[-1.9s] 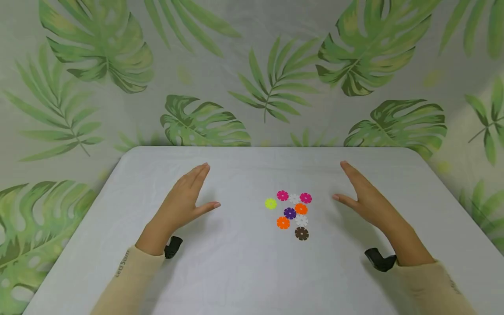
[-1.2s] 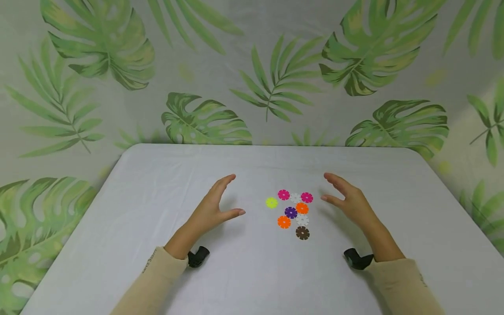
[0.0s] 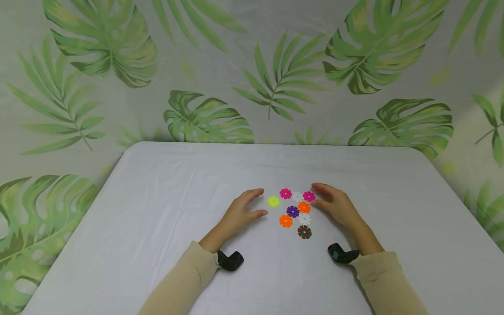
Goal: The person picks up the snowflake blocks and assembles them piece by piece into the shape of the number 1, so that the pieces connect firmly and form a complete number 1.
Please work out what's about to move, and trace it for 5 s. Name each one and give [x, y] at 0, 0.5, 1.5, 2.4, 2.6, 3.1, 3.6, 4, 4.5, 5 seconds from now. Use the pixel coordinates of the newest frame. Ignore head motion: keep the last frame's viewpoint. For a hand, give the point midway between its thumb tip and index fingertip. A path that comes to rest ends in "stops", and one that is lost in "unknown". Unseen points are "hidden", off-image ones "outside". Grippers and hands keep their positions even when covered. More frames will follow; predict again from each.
yellow snowflake block: [274, 201] [274, 201] [273, 201] [268, 192] [268, 188] [277, 191] [282, 194] stops
pink snowflake block: [309, 196] [309, 196] [309, 197] [314, 190] [313, 189] [305, 190] [298, 193] stops
left hand: [269, 201] [274, 200] [277, 200] [271, 189] [271, 186] [280, 188] [287, 194] stops
right hand: [314, 193] [312, 194] [313, 196] [316, 188] [316, 186] [309, 188] [302, 193] [300, 195] stops

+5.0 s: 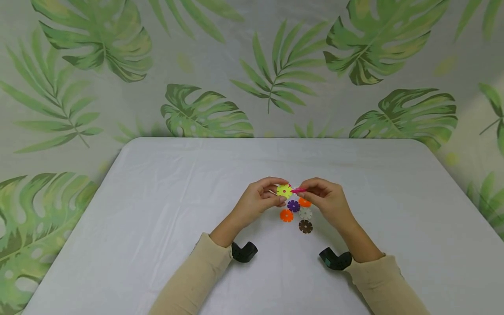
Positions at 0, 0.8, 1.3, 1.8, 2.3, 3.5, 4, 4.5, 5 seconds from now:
yellow snowflake block: [284, 191] [284, 193] [281, 194] [279, 194] [280, 192] [279, 189] [278, 193] [274, 195] [263, 186]
pink snowflake block: [298, 190] [299, 193] [295, 196] [291, 195] [292, 194] [290, 191] [289, 190] [285, 192] [273, 184]
left hand: [289, 191] [289, 191] [288, 191] [286, 189] [284, 186] [285, 185] [291, 194] [291, 195] [280, 185]

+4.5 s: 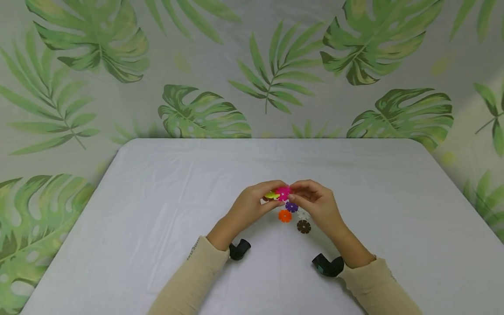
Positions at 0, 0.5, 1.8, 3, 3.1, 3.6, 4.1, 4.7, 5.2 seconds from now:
yellow snowflake block: [272, 195] [261, 186] [259, 185] [261, 187] [262, 187] [266, 191] [270, 193] stops
pink snowflake block: [283, 192] [271, 185] [269, 183] [272, 186] [272, 186] [277, 189] [281, 191] [283, 193] [283, 195]
orange snowflake block: [303, 203] [303, 203] [302, 202] [309, 188] [309, 187] [304, 187] [299, 191] [296, 192] [296, 194]
left hand: [288, 195] [277, 186] [275, 185] [277, 187] [278, 187] [281, 190] [286, 193] stops
right hand: [294, 193] [306, 189] [306, 200] [311, 187] [311, 186] [308, 185] [304, 190] [301, 192] [302, 195]

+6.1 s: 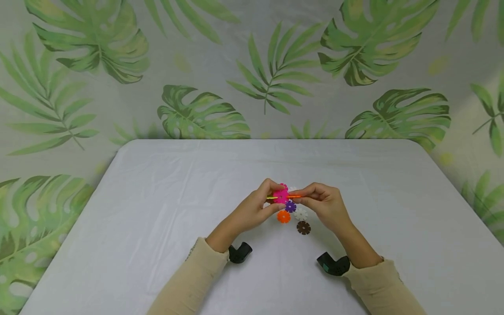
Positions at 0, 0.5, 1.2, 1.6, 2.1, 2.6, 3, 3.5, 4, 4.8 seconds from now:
yellow snowflake block: [271, 198] [270, 198] [269, 198] [269, 199] [267, 193] [267, 193] [264, 197] [261, 196] [255, 190] [254, 190]
pink snowflake block: [281, 197] [280, 197] [280, 198] [279, 198] [278, 193] [278, 193] [275, 196] [271, 194] [266, 188] [265, 188]
orange snowflake block: [295, 197] [292, 196] [291, 197] [291, 197] [290, 194] [290, 193] [287, 196] [282, 192] [276, 186] [275, 185]
left hand: [287, 198] [286, 198] [286, 199] [285, 199] [285, 195] [289, 194] [288, 196] [285, 194] [278, 187] [277, 186]
right hand: [300, 198] [298, 199] [296, 201] [295, 201] [294, 198] [296, 195] [295, 196] [298, 193] [302, 199] [302, 211]

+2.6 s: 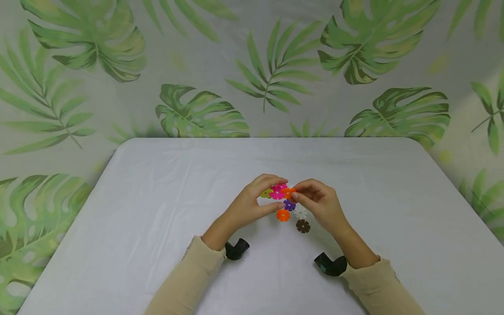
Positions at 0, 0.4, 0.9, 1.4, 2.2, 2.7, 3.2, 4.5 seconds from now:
yellow snowflake block: [266, 192] [264, 197] [260, 195] [254, 190] [253, 189] [253, 189] [254, 190] [260, 196]
pink snowflake block: [277, 192] [275, 195] [270, 193] [265, 188] [264, 187] [264, 187] [264, 187] [269, 193]
orange snowflake block: [289, 192] [286, 195] [281, 192] [275, 185] [274, 185] [274, 185] [274, 185] [279, 192]
white snowflake block: [300, 213] [300, 213] [300, 213] [300, 213] [300, 213] [302, 211] [302, 202] [299, 192]
left hand: [288, 193] [288, 196] [284, 193] [277, 186] [276, 186] [276, 186] [276, 187] [283, 193]
right hand: [295, 194] [294, 196] [297, 193] [301, 199] [302, 210] [303, 210] [303, 202] [302, 191]

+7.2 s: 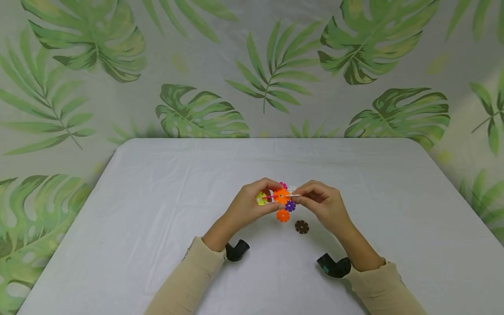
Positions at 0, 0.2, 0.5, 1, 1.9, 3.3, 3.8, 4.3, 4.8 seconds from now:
pink snowflake block: [270, 198] [270, 195] [269, 193] [269, 194] [264, 201] [258, 197] stops
orange snowflake block: [282, 196] [281, 195] [281, 194] [280, 195] [275, 199] [270, 197] stops
white snowflake block: [295, 195] [294, 194] [294, 193] [291, 193] [285, 198] [280, 196] stops
purple snowflake block: [290, 206] [290, 206] [290, 206] [290, 206] [290, 206] [290, 206] [291, 207] [296, 205] [299, 197]

